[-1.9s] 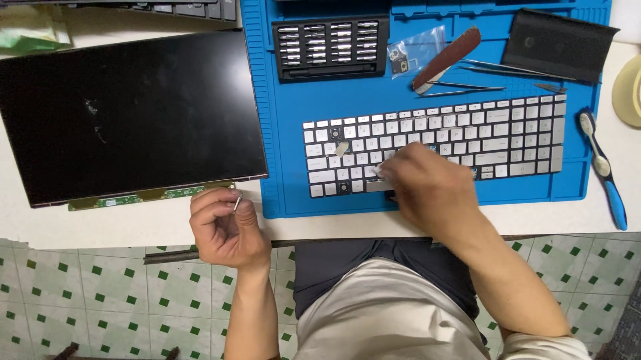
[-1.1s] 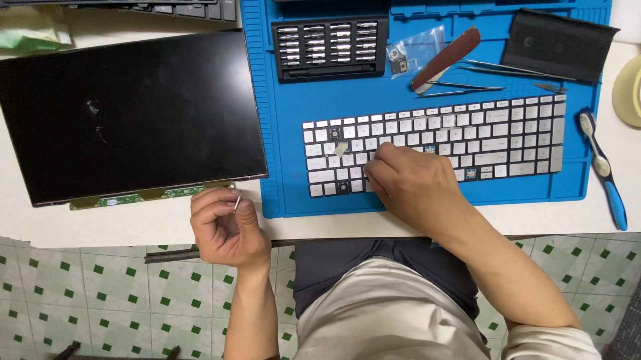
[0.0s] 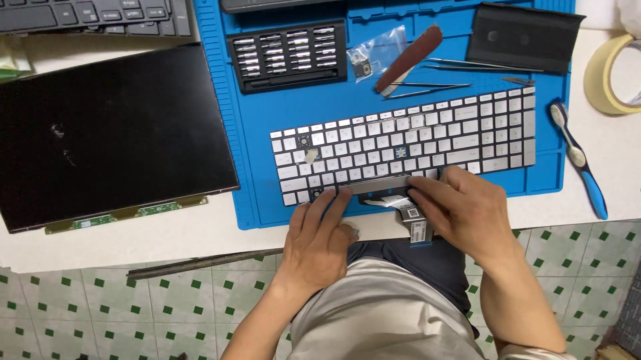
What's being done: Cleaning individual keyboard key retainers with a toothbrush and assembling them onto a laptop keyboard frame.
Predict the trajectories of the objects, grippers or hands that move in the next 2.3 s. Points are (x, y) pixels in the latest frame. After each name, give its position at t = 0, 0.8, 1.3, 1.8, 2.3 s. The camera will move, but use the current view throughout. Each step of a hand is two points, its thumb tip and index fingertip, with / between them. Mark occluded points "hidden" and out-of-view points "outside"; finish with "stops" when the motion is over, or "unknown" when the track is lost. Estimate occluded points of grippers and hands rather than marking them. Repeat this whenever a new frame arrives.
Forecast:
small white cleaning wipe: (414, 187) hidden hidden (475, 172) (459, 169)
small silver keycap: (353, 233) (351, 229) (350, 233) (341, 241) (211, 232)
left hand: (357, 231)/(349, 230) (355, 232)/(346, 230) (355, 238)/(343, 236) (342, 236)/(333, 246) (214, 235)/(208, 238)
right hand: (418, 189)/(414, 184) (416, 184)/(412, 184) (411, 183)/(409, 179) (501, 173)/(490, 150) (446, 162)/(460, 155)

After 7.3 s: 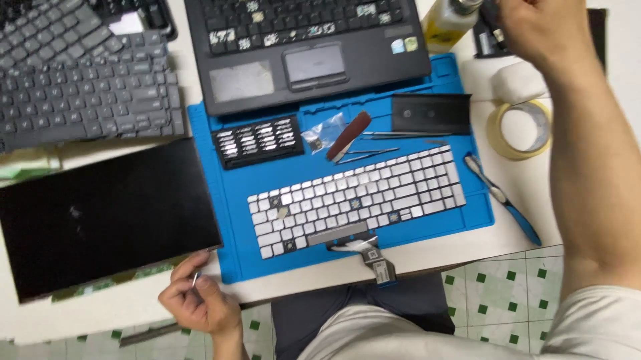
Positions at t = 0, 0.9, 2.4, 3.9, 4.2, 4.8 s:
small white cleaning wipe: hidden (291, 235) (304, 231) hidden (386, 212) hidden
small silver keycap: (194, 280) (255, 270) (258, 266) (325, 285) (324, 273) (330, 270)
left hand: (201, 276)/(194, 282) (257, 271)/(254, 277) (258, 266)/(256, 274) (322, 287)/(321, 285) (316, 276)/(320, 278) (325, 274)/(328, 272)

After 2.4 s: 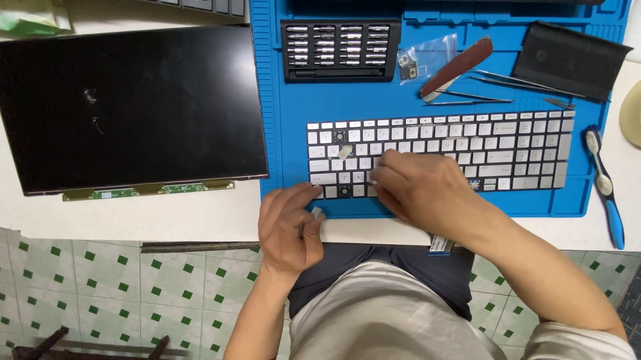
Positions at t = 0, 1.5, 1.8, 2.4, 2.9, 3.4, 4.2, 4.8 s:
small white cleaning wipe: (372, 182) hidden (483, 181) hidden hidden hidden hidden hidden
small silver keycap: (317, 213) (387, 247) (391, 235) (395, 232) (392, 231) (390, 227) (389, 223) (390, 222)
left hand: (319, 213)/(312, 221) (384, 250)/(380, 246) (383, 237)/(383, 240) (391, 237)/(390, 234) (391, 236)/(388, 233) (395, 232)/(385, 231) (385, 226)/(382, 229) (391, 223)/(383, 227)
right hand: (378, 179)/(383, 182) (406, 174)/(405, 179) (478, 184)/(480, 180) (443, 201)/(444, 191) (443, 196)/(441, 188) stops

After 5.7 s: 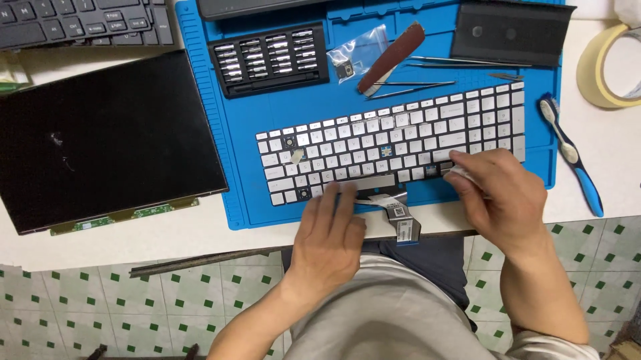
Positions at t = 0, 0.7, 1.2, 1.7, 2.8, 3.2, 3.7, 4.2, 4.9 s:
small white cleaning wipe: (461, 174) (402, 170) (355, 172) (358, 168) (332, 175) (332, 177) (323, 179) (311, 183) (297, 179)
left hand: (363, 224)/(357, 220) (375, 228)/(374, 222) stops
right hand: (450, 174)/(446, 155) (403, 172)/(396, 164) (364, 168)/(361, 172) (355, 170)/(362, 165) (342, 175)/(345, 176) (334, 179)/(343, 182) (331, 180)/(341, 185) (319, 181)/(326, 185) (302, 180)/(313, 182)

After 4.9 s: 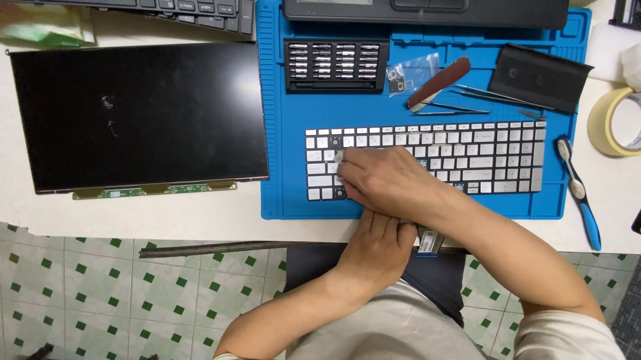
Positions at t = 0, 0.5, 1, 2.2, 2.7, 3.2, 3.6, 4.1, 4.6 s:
small white cleaning wipe: (340, 177) (339, 177) (337, 178) (344, 170) (364, 171) (385, 171) (417, 163) (408, 168) (406, 175)
right hand: (345, 178)/(354, 182) (343, 178)/(352, 181) (343, 176)/(350, 181) (355, 180)/(359, 185) (369, 178)/(372, 181) (394, 173)/(402, 177) (421, 167)/(429, 171) (417, 173)/(421, 176) (415, 181)/(414, 184)

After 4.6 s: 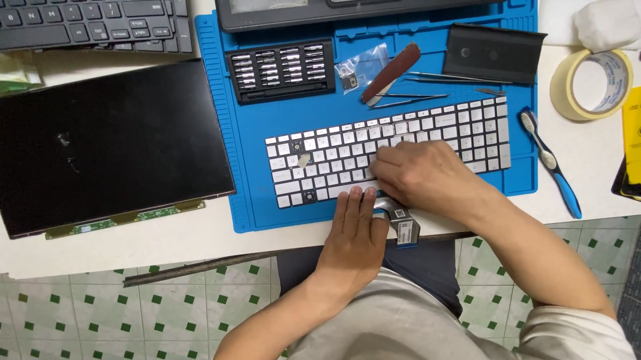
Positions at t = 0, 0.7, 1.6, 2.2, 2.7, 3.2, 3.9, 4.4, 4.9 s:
small white cleaning wipe: (371, 170) (383, 170) (412, 168) (395, 167) (382, 169) (377, 171) (368, 177) hidden hidden
right hand: (380, 176)/(379, 178) (391, 169)/(393, 173) (410, 168)/(409, 167) (397, 166)/(396, 170) (389, 169)/(389, 173) (388, 169)/(390, 174) (380, 177)/(379, 179) (368, 177)/(368, 179) (370, 177)/(376, 181)

